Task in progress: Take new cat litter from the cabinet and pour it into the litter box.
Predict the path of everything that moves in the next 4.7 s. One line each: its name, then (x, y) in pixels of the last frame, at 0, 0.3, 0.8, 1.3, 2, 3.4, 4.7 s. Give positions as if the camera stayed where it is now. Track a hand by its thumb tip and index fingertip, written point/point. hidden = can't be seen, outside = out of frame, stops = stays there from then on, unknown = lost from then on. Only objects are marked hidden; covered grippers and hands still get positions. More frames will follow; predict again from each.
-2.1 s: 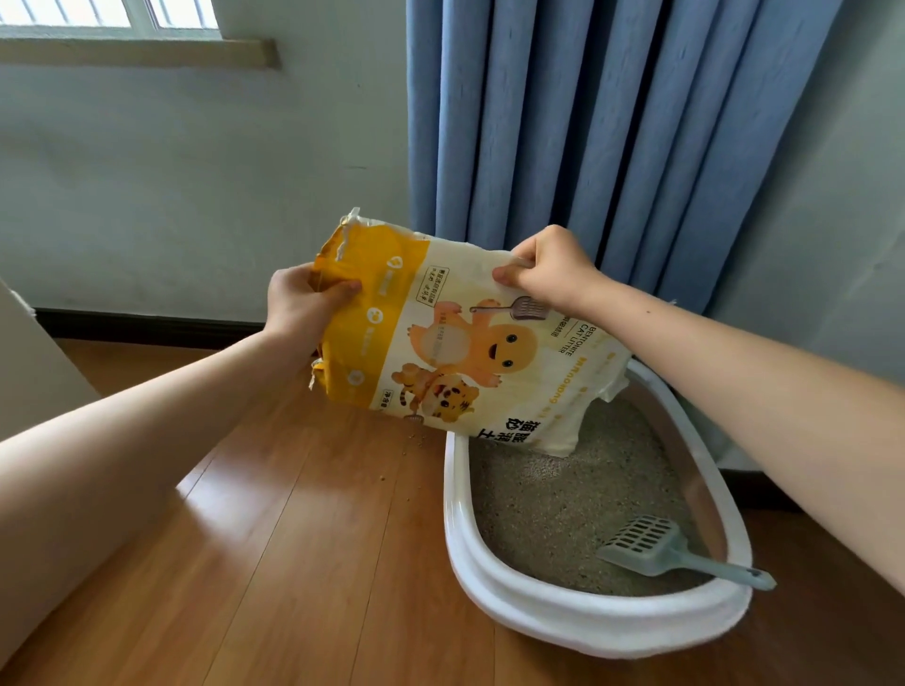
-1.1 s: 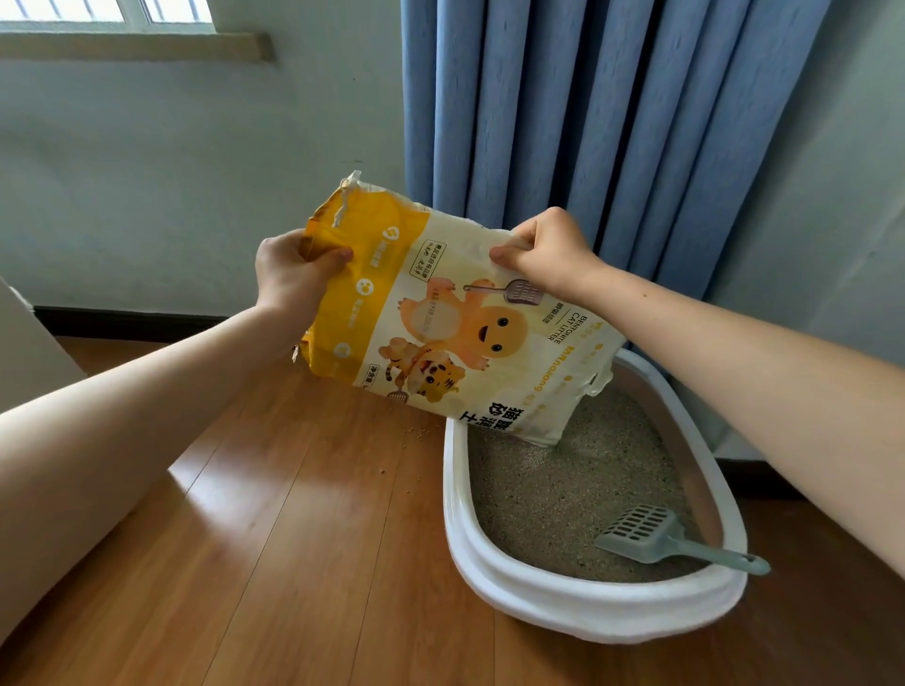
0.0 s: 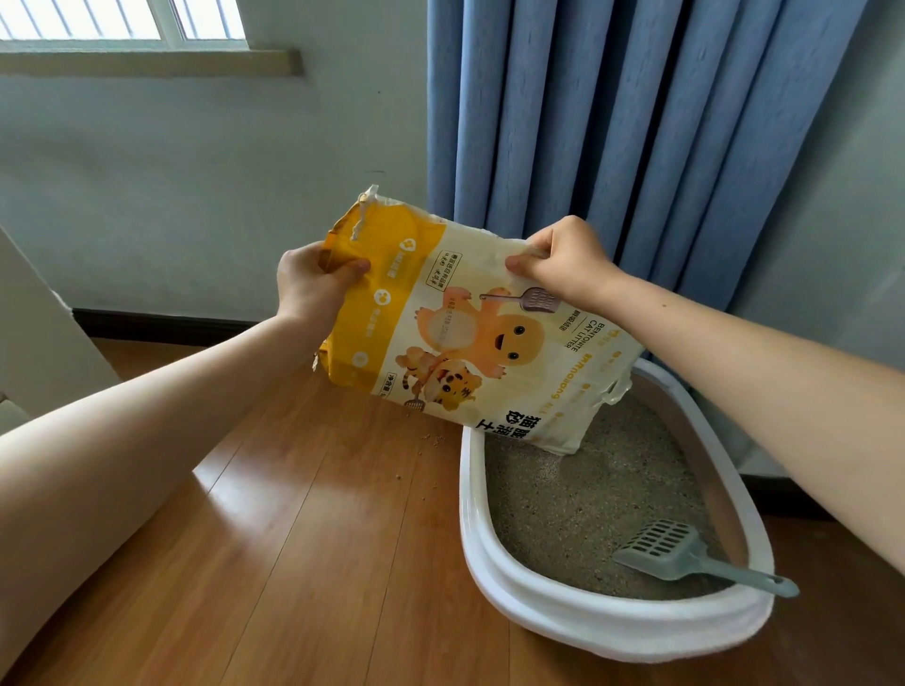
yellow and white cat litter bag: (478, 325) (477, 328) (483, 353) (493, 365) (495, 383) (447, 384) (392, 345)
left hand: (372, 260)/(363, 257) (368, 267)/(358, 263) (352, 310)/(344, 308) (365, 328)/(356, 290) (456, 317)/(435, 330) (483, 305)/(459, 308) (325, 285)/(323, 293)
right hand: (505, 256)/(511, 273) (501, 258)/(512, 278) (478, 273)/(502, 284) (472, 287)/(506, 299) (493, 322)/(506, 329) (597, 386)/(580, 360) (500, 233)/(508, 252)

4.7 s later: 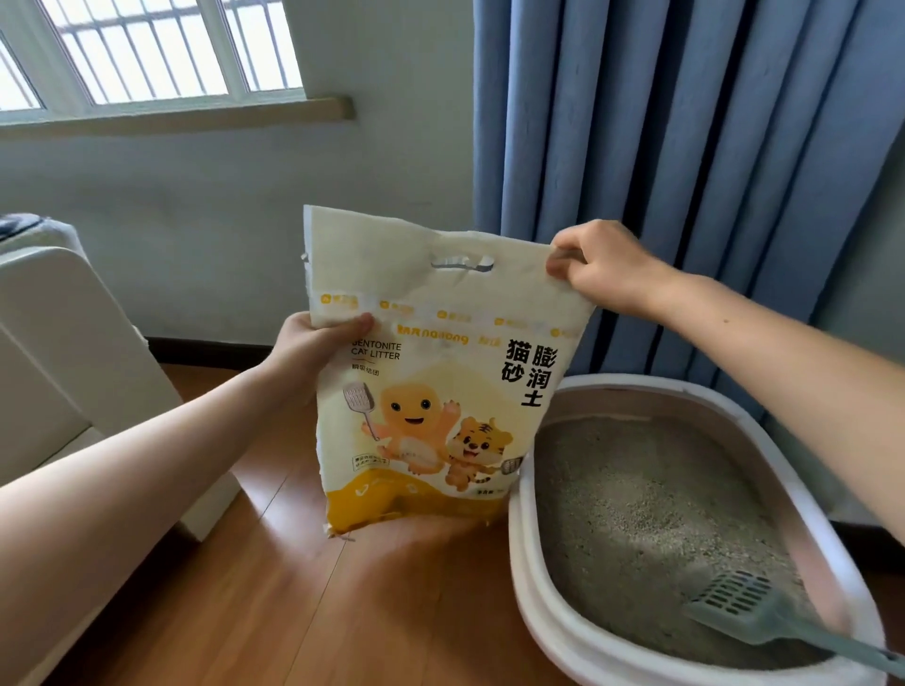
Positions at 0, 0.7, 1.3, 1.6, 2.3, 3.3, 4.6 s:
yellow and white cat litter bag: (438, 375) (393, 411) (369, 437) (373, 435) (376, 443) (392, 425) (392, 425)
gray-blue slotted litter scoop: (771, 618) (771, 618) (771, 618) (771, 618) (771, 618) (745, 590) (658, 476)
left hand: (376, 320)/(373, 326) (305, 370)/(316, 371) (287, 400)/(293, 389) (318, 285)/(300, 243) (519, 346)/(512, 302) (587, 481)/(593, 471) (564, 485)/(579, 476)
right hand: (550, 263)/(559, 283) (472, 269)/(456, 286) (450, 307)/(446, 326) (450, 308)/(445, 326) (518, 315)/(519, 314) (778, 611)/(779, 587) (675, 478)/(683, 489)

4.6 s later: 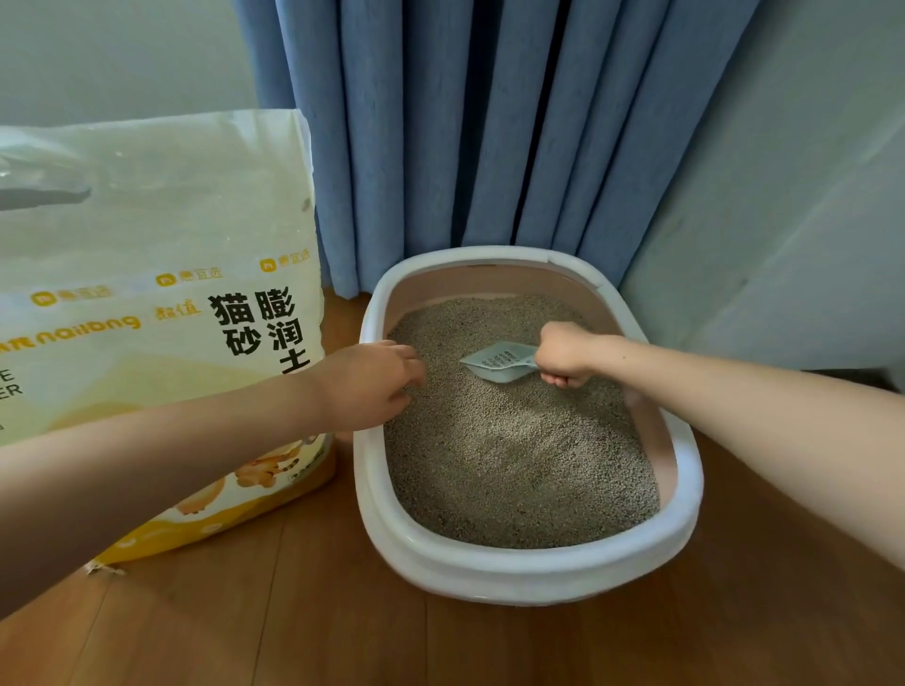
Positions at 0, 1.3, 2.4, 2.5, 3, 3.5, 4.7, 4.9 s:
yellow and white cat litter bag: (149, 332) (149, 332) (149, 332) (149, 332) (149, 332) (149, 332) (131, 383) (135, 380)
gray-blue slotted litter scoop: (518, 362) (526, 405) (541, 399) (537, 387) (334, 75) hidden hidden hidden
left hand: (414, 388)/(432, 374) (412, 391)/(429, 379) (418, 391)/(431, 384) (421, 389)/(437, 379) (429, 340)/(433, 312) outside outside outside
right hand: (537, 359)/(544, 370) (552, 385)/(553, 401) (572, 371)/(578, 392) (571, 357)/(575, 382) (471, 199)/(511, 231) (133, 75)/(190, 96) (81, 114)/(87, 98) (92, 125)/(99, 106)

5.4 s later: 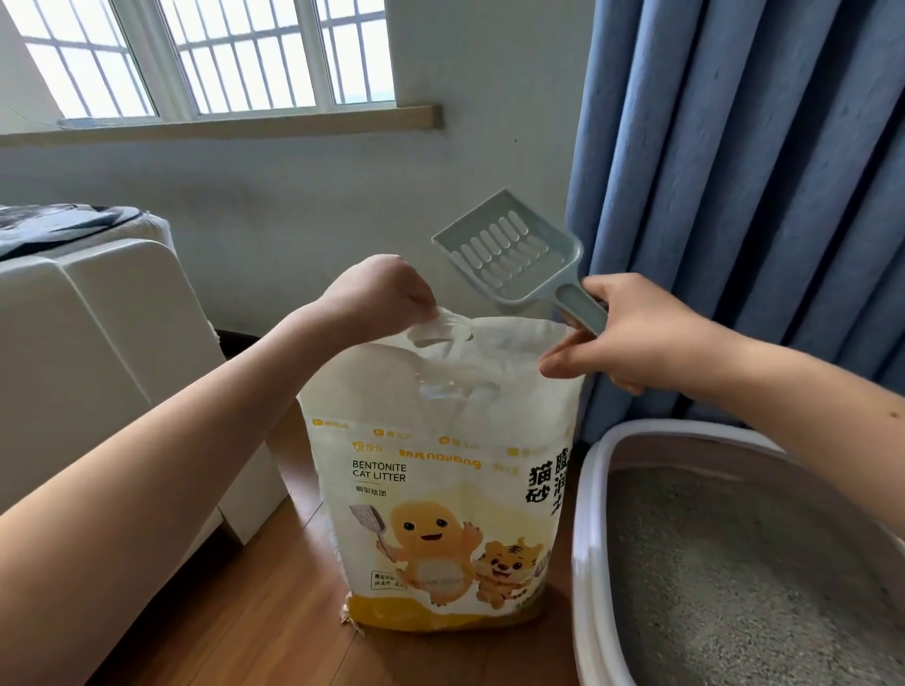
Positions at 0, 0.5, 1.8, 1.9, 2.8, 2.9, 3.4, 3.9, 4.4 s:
yellow and white cat litter bag: (444, 478) (444, 481) (450, 501) (445, 498) (446, 476) (447, 483) (450, 519) (445, 537) (443, 555)
gray-blue slotted litter scoop: (532, 269) (535, 301) hidden hidden hidden hidden hidden hidden hidden
left hand: (428, 307)/(434, 310) (460, 353)/(439, 369) (408, 487)/(416, 480) (406, 461)/(405, 457) (317, 364)/(324, 376) (319, 372)/(320, 388) (429, 489)/(417, 428) (429, 506)/(421, 460) (377, 515)/(402, 483)
right hand: (536, 365)/(546, 325) (557, 412)/(567, 369) (498, 355)/(499, 375) (518, 363)/(509, 381) (561, 337)/(576, 345) (559, 353)/(570, 349) (544, 391)/(537, 403) (483, 505)/(480, 455) (491, 507)/(461, 489)

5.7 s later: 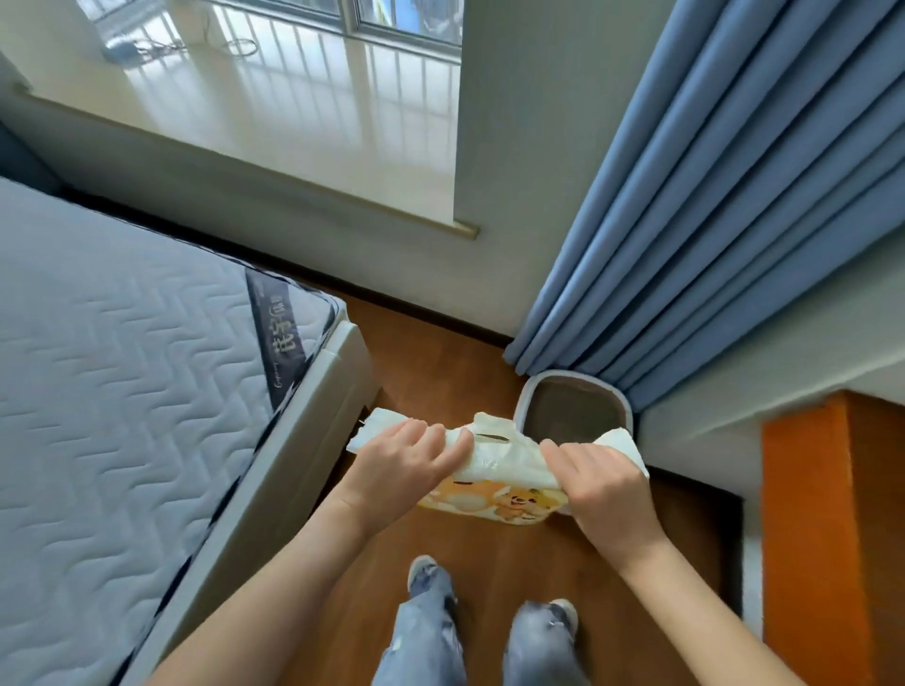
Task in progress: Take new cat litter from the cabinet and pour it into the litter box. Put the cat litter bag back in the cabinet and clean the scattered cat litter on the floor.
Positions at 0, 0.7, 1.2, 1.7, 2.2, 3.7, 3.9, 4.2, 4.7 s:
yellow and white cat litter bag: (495, 474) (462, 654) outside hidden hidden hidden hidden hidden hidden
left hand: (434, 444)/(463, 432) (359, 637)/(377, 626) outside unknown
right hand: (544, 471)/(547, 442) (521, 597)/(522, 535) outside unknown

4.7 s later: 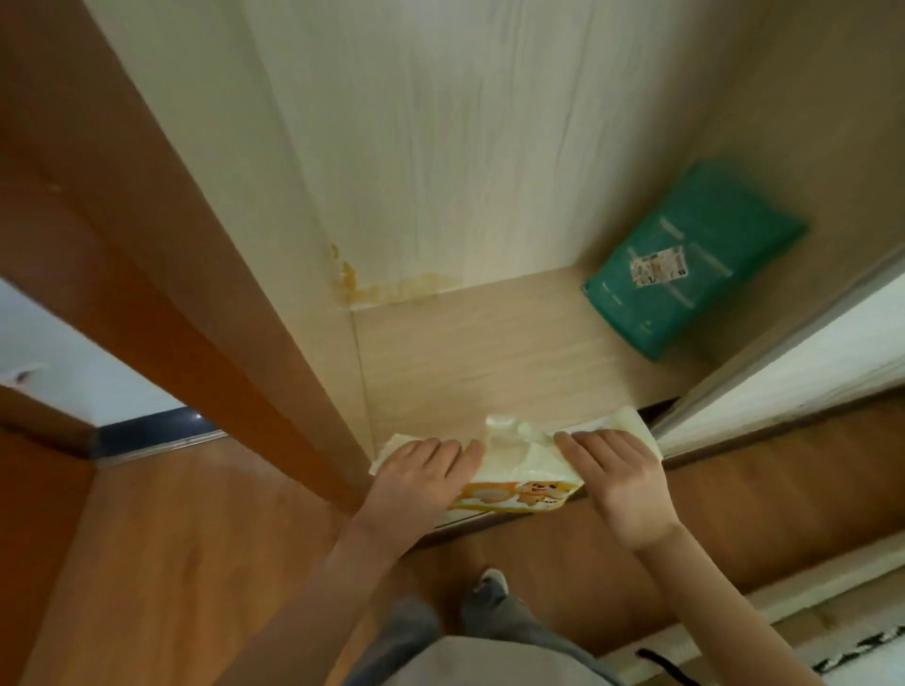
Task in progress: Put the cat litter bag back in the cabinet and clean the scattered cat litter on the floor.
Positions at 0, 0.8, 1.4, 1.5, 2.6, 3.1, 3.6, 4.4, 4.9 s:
yellow and white cat litter bag: (518, 467) (478, 386) (465, 373) (465, 373) (457, 373) (428, 351) (391, 349) (393, 340) (410, 356)
left hand: (448, 463)/(476, 443) (443, 428)/(442, 382) (450, 418)/(438, 378) (451, 421)/(440, 380) (453, 429)/(436, 388) (419, 396)/(405, 356) (402, 389)/(377, 361) (415, 391)/(395, 355) (457, 519)/(415, 511)
right hand: (577, 451)/(563, 435) (515, 330)/(493, 339) (473, 329)/(461, 342) (471, 330)/(459, 346) (459, 347)/(454, 349) (428, 322)/(421, 319) (384, 317)/(377, 315) (386, 316)/(382, 318) (450, 473)/(415, 470)

